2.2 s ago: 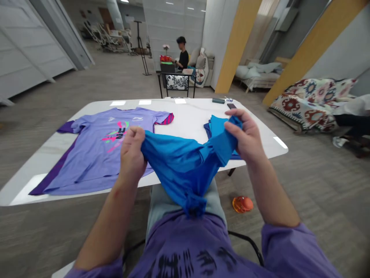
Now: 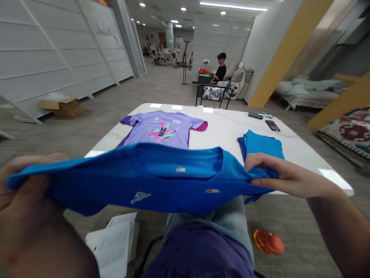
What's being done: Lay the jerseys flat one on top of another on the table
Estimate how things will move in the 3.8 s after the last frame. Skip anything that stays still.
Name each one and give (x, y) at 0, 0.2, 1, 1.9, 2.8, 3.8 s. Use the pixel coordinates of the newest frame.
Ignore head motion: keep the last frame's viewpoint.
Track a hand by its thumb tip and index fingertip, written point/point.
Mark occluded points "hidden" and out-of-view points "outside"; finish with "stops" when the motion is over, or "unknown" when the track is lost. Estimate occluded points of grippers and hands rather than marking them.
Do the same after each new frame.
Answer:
blue jersey with white logo: (168, 185) (151, 176) (164, 133) (156, 131) (163, 139) (146, 149)
right hand: (264, 187)/(254, 173) (246, 152)/(247, 145) (185, 112)/(188, 110) (190, 145)/(190, 141) (198, 166)/(195, 160) (284, 169)/(281, 163)

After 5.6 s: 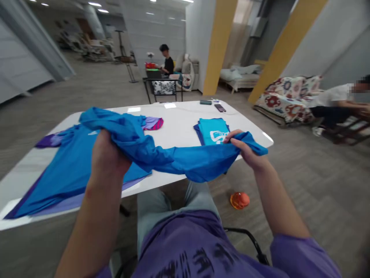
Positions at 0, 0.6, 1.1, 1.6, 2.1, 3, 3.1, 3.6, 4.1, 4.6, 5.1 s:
blue jersey with white logo: (168, 156) (158, 125) (161, 134) (119, 152) (131, 127) hidden hidden (38, 77) (58, 104) (68, 107) (70, 104)
left hand: (119, 119)/(134, 128) (104, 85)/(124, 82) (26, 74)/(81, 85) outside (57, 111)/(61, 113) unknown
right hand: (243, 137)/(231, 137) (171, 133)/(169, 122) unknown

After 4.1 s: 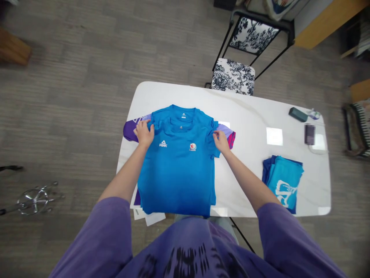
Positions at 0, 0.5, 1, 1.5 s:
blue jersey with white logo: (177, 168) (179, 162) (182, 160) (184, 147)
left hand: (155, 128)/(151, 123) (164, 119)/(162, 116) (166, 113)/(166, 111) (172, 109)/(164, 99)
right hand: (216, 135)/(216, 133) (209, 125)/(212, 126) (212, 123)/(214, 123) (212, 119)/(215, 112)

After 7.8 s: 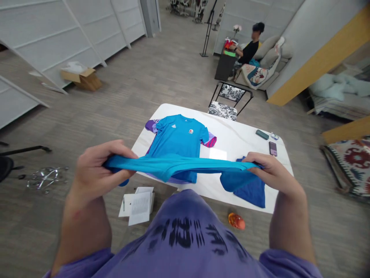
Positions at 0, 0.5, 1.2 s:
turquoise jersey with green logo: (179, 166) (193, 154) (182, 123)
right hand: (250, 168)/(245, 169) (246, 133)/(244, 132) (194, 119)/(197, 118)

